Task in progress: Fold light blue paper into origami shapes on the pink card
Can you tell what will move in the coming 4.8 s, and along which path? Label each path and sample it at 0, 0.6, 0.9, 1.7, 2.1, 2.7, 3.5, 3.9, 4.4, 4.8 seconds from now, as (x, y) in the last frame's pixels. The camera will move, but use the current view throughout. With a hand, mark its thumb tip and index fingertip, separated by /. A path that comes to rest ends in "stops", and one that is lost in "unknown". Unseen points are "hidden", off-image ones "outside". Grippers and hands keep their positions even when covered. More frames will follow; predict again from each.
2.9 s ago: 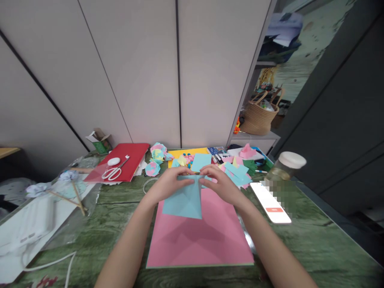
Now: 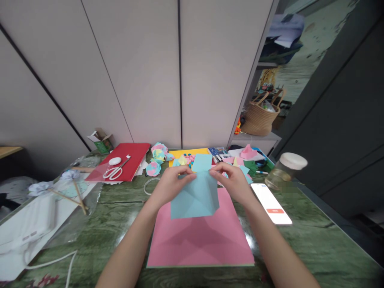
light blue paper sheet: (193, 196) (202, 188) (203, 185) (204, 186) (202, 186) (195, 167) (192, 164) (189, 163) (186, 161) (186, 158)
left hand: (196, 175)/(193, 182) (191, 177)/(191, 168) (189, 172)/(194, 173) (191, 178)/(197, 173) (190, 177)/(195, 171) (182, 163)/(184, 159) (189, 167)/(190, 159) (185, 166)/(187, 157) (184, 164)/(184, 154) (186, 168)/(189, 161)
right hand: (213, 171)/(212, 175) (221, 164)/(226, 172) (224, 162)/(229, 171) (225, 162)/(230, 171) (231, 159)/(233, 168) (224, 163)/(225, 167) (221, 165)/(224, 169) (222, 166)/(226, 173) (222, 166)/(225, 170) (222, 165)/(222, 168)

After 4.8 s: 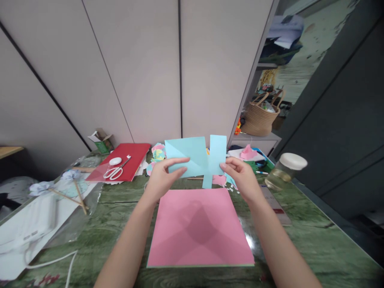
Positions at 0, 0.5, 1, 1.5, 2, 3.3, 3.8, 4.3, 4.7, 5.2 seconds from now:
light blue paper sheet: (187, 158) (186, 157) (183, 157) (203, 197) (205, 220) (208, 224) (208, 224) (208, 225) (201, 210) (197, 208)
light blue paper strip: (218, 154) (220, 154) (227, 152) (238, 174) stops
left hand: (187, 167)/(189, 161) (185, 168)/(187, 158) (181, 168)/(183, 157) (198, 205)/(201, 190) (203, 223)/(206, 209) (205, 221)/(204, 206) (207, 225)/(207, 208) (206, 222)/(206, 210) (199, 210)/(194, 199) (186, 214)/(190, 207)
right hand: (222, 165)/(222, 167) (221, 165)/(223, 169) (229, 162)/(230, 164) (236, 178)/(240, 165) (215, 228)/(212, 225) (212, 220)/(218, 222) (210, 219)/(216, 222) (209, 219)/(214, 221) (205, 231)/(197, 221) (203, 233)/(194, 220)

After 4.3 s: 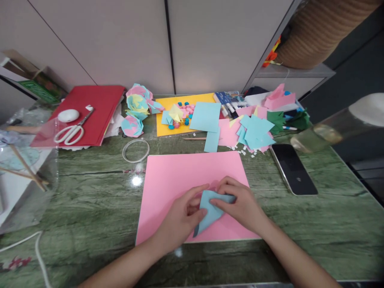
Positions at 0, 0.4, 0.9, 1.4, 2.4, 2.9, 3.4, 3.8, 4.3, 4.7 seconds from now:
light blue paper sheet: (211, 209) (201, 186) (195, 183) (192, 182) (194, 184) stops
left hand: (209, 210)/(209, 187) (198, 190)/(192, 170) (179, 194)/(185, 183) (187, 206)/(192, 190) (188, 213)/(193, 189) (188, 213)/(191, 189) stops
right hand: (212, 198)/(219, 201) (206, 212)/(195, 202) (203, 212)/(191, 197) (204, 204)/(191, 192) (202, 215)/(190, 192) (202, 212)/(190, 193) unknown

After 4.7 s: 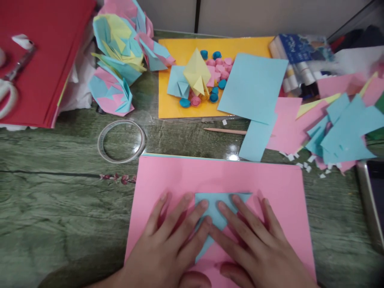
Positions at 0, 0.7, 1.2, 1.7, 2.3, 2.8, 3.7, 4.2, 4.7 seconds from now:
light blue paper sheet: (214, 212) (213, 212) (214, 214) (216, 221) (217, 224) (215, 222) (216, 221) (216, 220) (214, 218)
left hand: (206, 281)/(212, 224) (198, 251)/(213, 224) (198, 253)/(213, 225) (197, 254)/(212, 222) (191, 232)/(213, 217) unknown
right hand: (223, 256)/(207, 228) (225, 263)/(217, 224) (228, 257)/(223, 227) (232, 261)/(225, 233) (230, 261)/(223, 231) (230, 269)/(220, 238) outside/(204, 268) outside (231, 285)/(218, 245)

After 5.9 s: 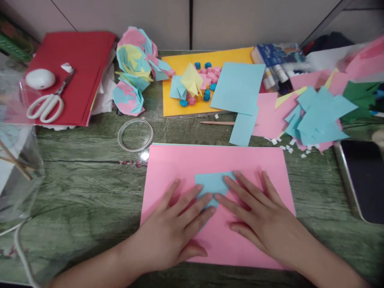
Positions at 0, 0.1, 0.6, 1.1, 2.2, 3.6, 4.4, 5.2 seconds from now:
left hand: (205, 254)/(217, 212) (203, 252)/(217, 213) (199, 251)/(216, 216) (200, 256)/(217, 220) (204, 226)/(213, 200) (204, 228)/(215, 205) (204, 229)/(219, 212) (206, 251)/(208, 244)
right hand: (230, 221)/(218, 198) (230, 223)/(217, 198) (229, 223)/(217, 198) (229, 224)/(216, 198) (229, 230)/(217, 201) (251, 193)/(240, 176) (247, 198)/(235, 183) (252, 187)/(245, 175)

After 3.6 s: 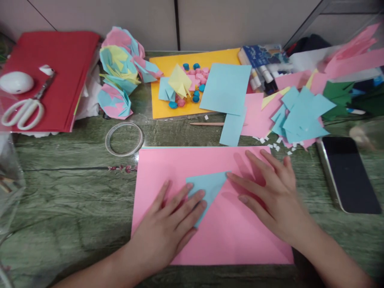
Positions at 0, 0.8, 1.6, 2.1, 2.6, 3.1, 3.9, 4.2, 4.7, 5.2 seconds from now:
light blue paper sheet: (205, 191) (204, 189) (201, 193) (203, 194) (200, 198) (216, 264) (208, 241) (210, 235) (246, 233) (249, 246)
left hand: (196, 230)/(206, 207) (196, 231)/(210, 213) (198, 253)/(200, 246) (187, 223)/(197, 215) (178, 227)/(197, 223) (216, 246)/(213, 240) (202, 227)/(198, 225) (200, 218)/(196, 214) (191, 216)/(190, 219) (219, 280)/(217, 208)
right hand: (241, 193)/(230, 176) (236, 197)/(226, 183) (241, 186)/(234, 175) (235, 203)/(230, 192) (225, 211)/(214, 208) (231, 246)/(230, 249) (255, 224)/(260, 230) (269, 225)/(251, 208) (281, 213)/(281, 214) (273, 210)/(281, 212)

